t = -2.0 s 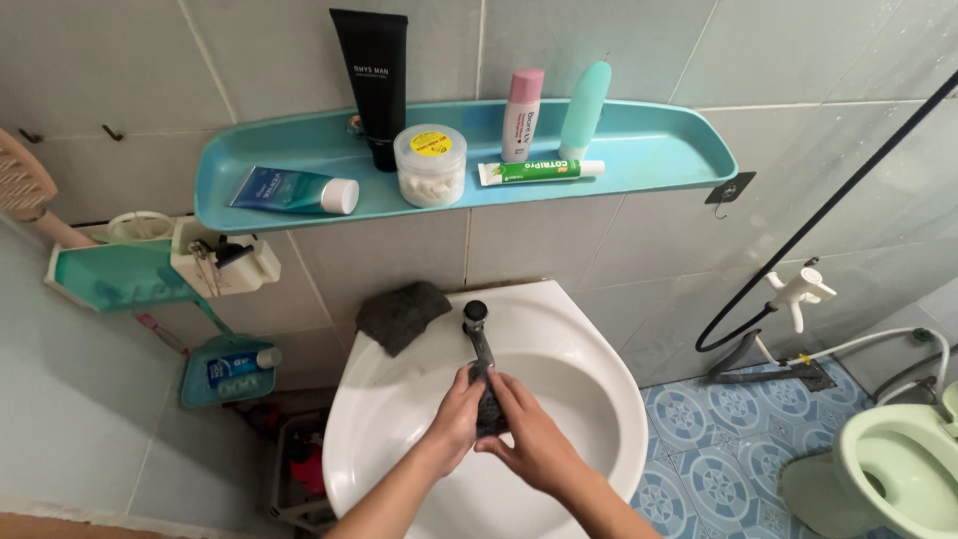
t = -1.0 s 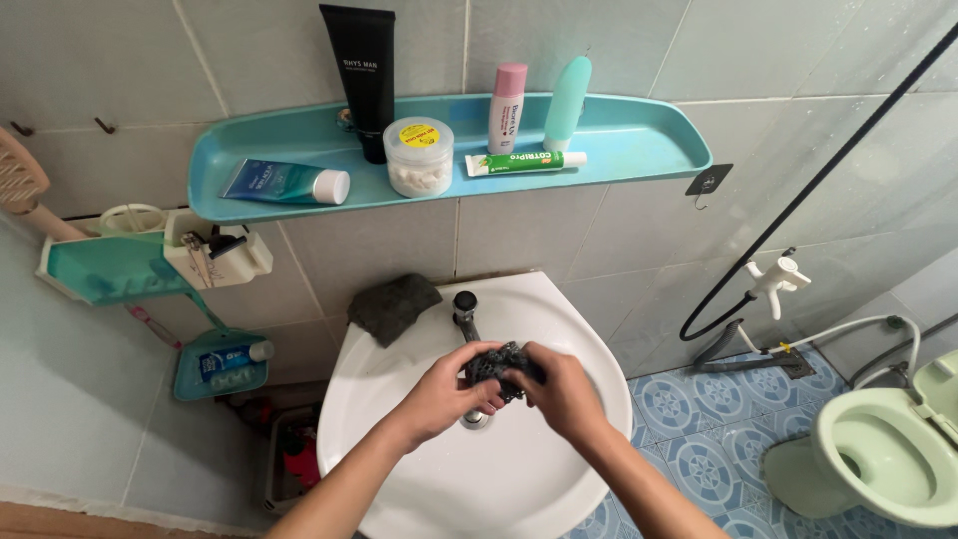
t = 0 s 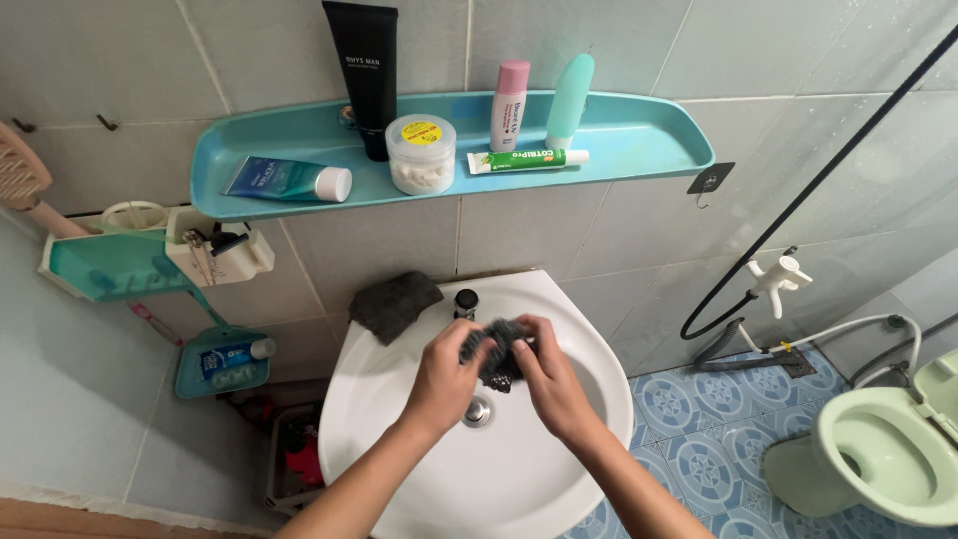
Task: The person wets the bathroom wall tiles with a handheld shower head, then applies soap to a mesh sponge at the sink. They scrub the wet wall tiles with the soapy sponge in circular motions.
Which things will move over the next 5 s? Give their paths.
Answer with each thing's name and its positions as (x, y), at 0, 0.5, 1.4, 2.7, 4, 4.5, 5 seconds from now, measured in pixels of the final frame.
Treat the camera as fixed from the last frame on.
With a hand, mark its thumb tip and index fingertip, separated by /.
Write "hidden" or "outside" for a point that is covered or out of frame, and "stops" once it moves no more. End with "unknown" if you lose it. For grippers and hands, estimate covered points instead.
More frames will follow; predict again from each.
dark gray mesh scrubbing cloth: (501, 353) (504, 342) (510, 318) (499, 347) (523, 311) (557, 316) (495, 310)
left hand: (493, 341)/(486, 325) (465, 305)/(504, 290) (483, 295)/(511, 268) (474, 304)/(509, 285) (528, 316)/(538, 285) (542, 313)/(573, 296) (464, 255)/(503, 278)
right hand: (516, 341)/(513, 321) (464, 385)/(467, 320) (515, 311)/(510, 257) (510, 346)/(506, 287) (545, 297)/(523, 253) (570, 282)/(556, 274) (511, 366)/(497, 288)

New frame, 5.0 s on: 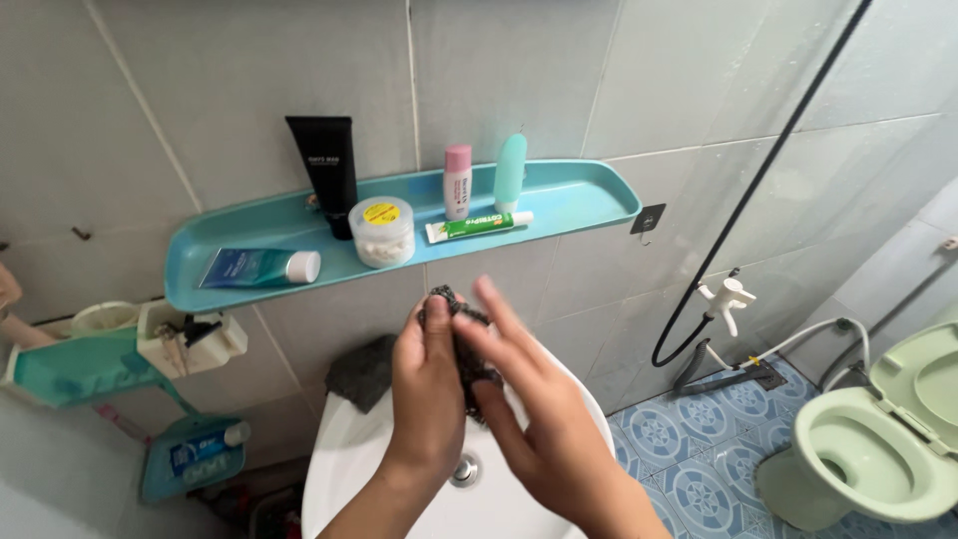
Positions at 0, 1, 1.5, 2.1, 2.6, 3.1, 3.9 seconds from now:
dark gray mesh scrubbing cloth: (467, 347) (808, 367) outside (954, 140) (912, 125) (908, 135) (911, 170)
left hand: (435, 302)/(472, 319) (800, 332)/(784, 344) outside outside (914, 91)/(895, 100) (924, 117)/(909, 116) (901, 163)/(899, 153)
right hand: (486, 395)/(465, 326) (806, 410)/(840, 340) outside (940, 155)/outside (932, 116)/(924, 97) (914, 139)/(906, 127) (941, 156)/(921, 139)

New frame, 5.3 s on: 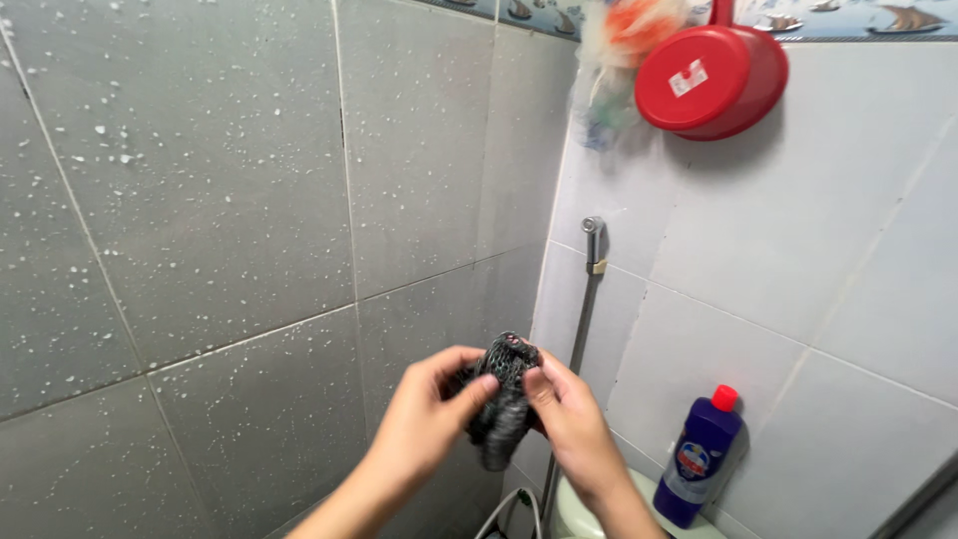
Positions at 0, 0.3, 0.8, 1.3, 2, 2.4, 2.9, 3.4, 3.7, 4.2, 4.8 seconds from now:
dark gray mesh scrubbing cloth: (504, 398) (455, 362) (431, 331) (444, 347) (459, 341) (442, 362) (445, 372) (427, 374) (419, 374) (381, 408) (408, 387)
left hand: (496, 383)/(500, 364) (432, 326)/(432, 328) (404, 288)/(409, 304) (446, 304)/(452, 323) (415, 310)/(434, 324) (428, 321)/(440, 341) (394, 343)/(409, 346) (332, 350)/(347, 352) (302, 327)/(319, 325) (358, 322)/(369, 329) (404, 378)/(399, 312)
right hand: (524, 370)/(502, 347) (468, 341)/(473, 344) (465, 312)/(462, 314) (505, 283)/(500, 307) (498, 322)/(481, 332) (476, 332)/(475, 336) (475, 338)/(472, 346) (490, 326)/(481, 329) (499, 343)/(491, 350) (403, 409)/(384, 393) (422, 339)/(404, 334)

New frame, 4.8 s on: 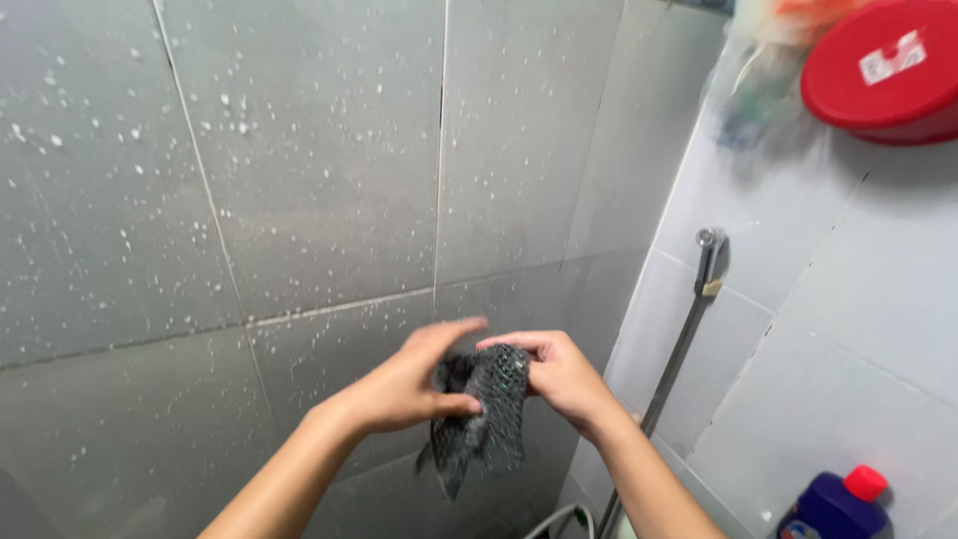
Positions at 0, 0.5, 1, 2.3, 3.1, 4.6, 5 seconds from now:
dark gray mesh scrubbing cloth: (482, 412) (499, 372) (533, 332) (608, 29) (570, 99) (564, 66) (545, 162)
left hand: (480, 403)/(485, 328) (505, 329)/(506, 333) (551, 280)/(553, 266) (508, 233)/(519, 232) (492, 235)/(503, 243) (500, 243)/(502, 241) (525, 248)/(531, 247)
right hand: (505, 358)/(485, 349) (573, 323)/(529, 295) (552, 303)/(529, 293) (581, 46)/(621, 2) (544, 117)/(565, 73) (535, 97)/(565, 36) (556, 196)/(542, 148)

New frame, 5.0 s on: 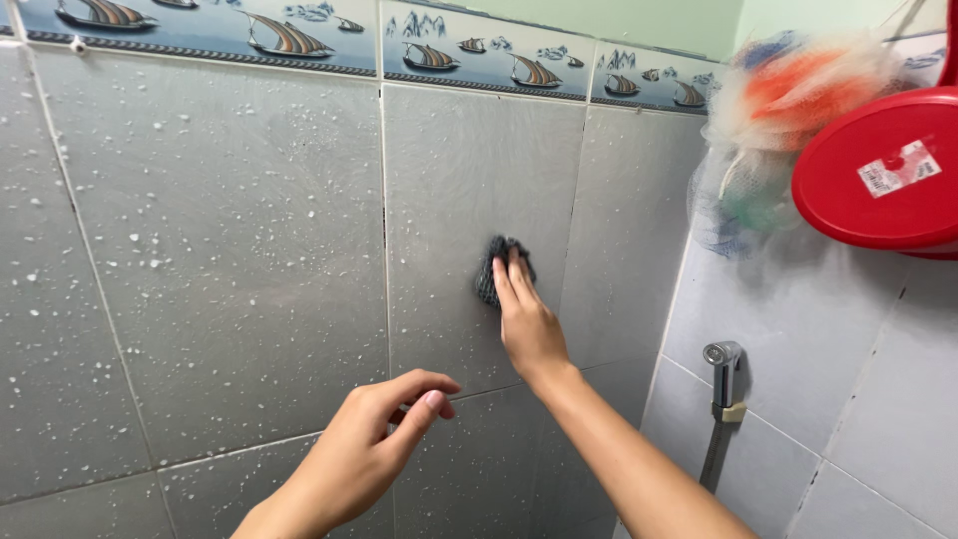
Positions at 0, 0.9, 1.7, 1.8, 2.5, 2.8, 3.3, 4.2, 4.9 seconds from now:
dark gray mesh scrubbing cloth: (504, 269) (485, 419) (541, 161) (540, 157) (516, 247) (529, 192) (526, 203) (538, 139) (511, 175)
left hand: (441, 395)/(460, 386) (471, 389)/(461, 383) (471, 382)/(473, 345) (468, 382)/(475, 345) (470, 369)/(483, 349) (468, 374)/(480, 357) (453, 356)/(469, 341) (445, 368)/(465, 347) (415, 368)/(439, 340)
right hand: (521, 305)/(499, 256) (508, 400)/(490, 371) (519, 161)/(540, 113) (509, 159)/(526, 108) (501, 261)/(518, 218) (518, 207)/(533, 158) (496, 220)/(520, 172) (539, 155)/(543, 104) (512, 193)/(501, 144)

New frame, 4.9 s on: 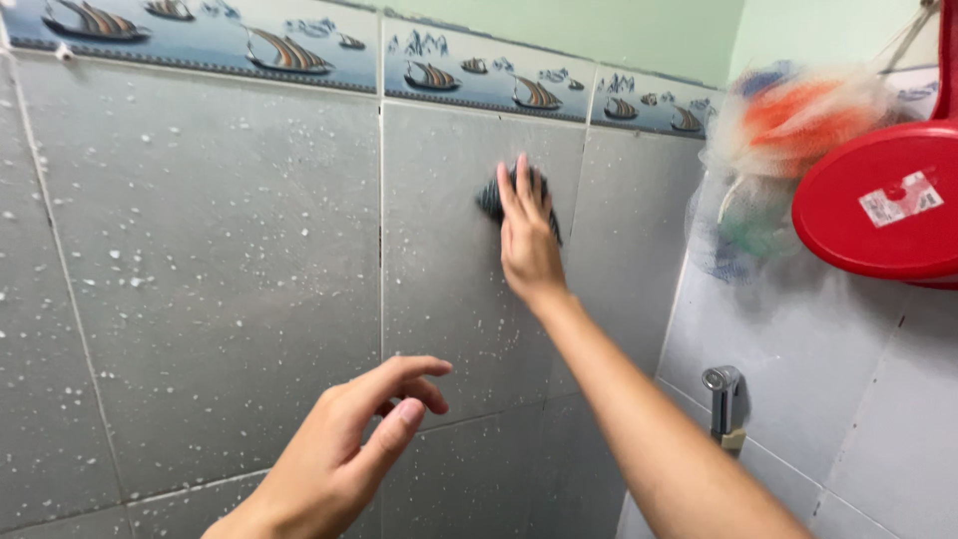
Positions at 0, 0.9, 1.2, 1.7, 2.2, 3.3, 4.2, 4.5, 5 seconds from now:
dark gray mesh scrubbing cloth: (513, 199) (492, 165) (489, 150) (452, 248) (425, 138) (432, 147) (416, 151) (409, 251) (414, 135)
left hand: (418, 407)/(442, 375) (373, 402)/(400, 379) (359, 398)/(391, 380) (363, 412)/(393, 400) (369, 412)/(398, 405) (385, 418)/(412, 408) (379, 396)/(408, 384) (342, 391)/(371, 375) (300, 335)/(340, 317)
right hand: (514, 217)/(504, 167) (488, 172)/(474, 142) (470, 166)/(467, 113) (439, 276)/(419, 228) (419, 155)/(382, 104) (422, 153)/(393, 127) (414, 182)/(385, 118) (411, 270)/(384, 222) (421, 165)/(410, 97)

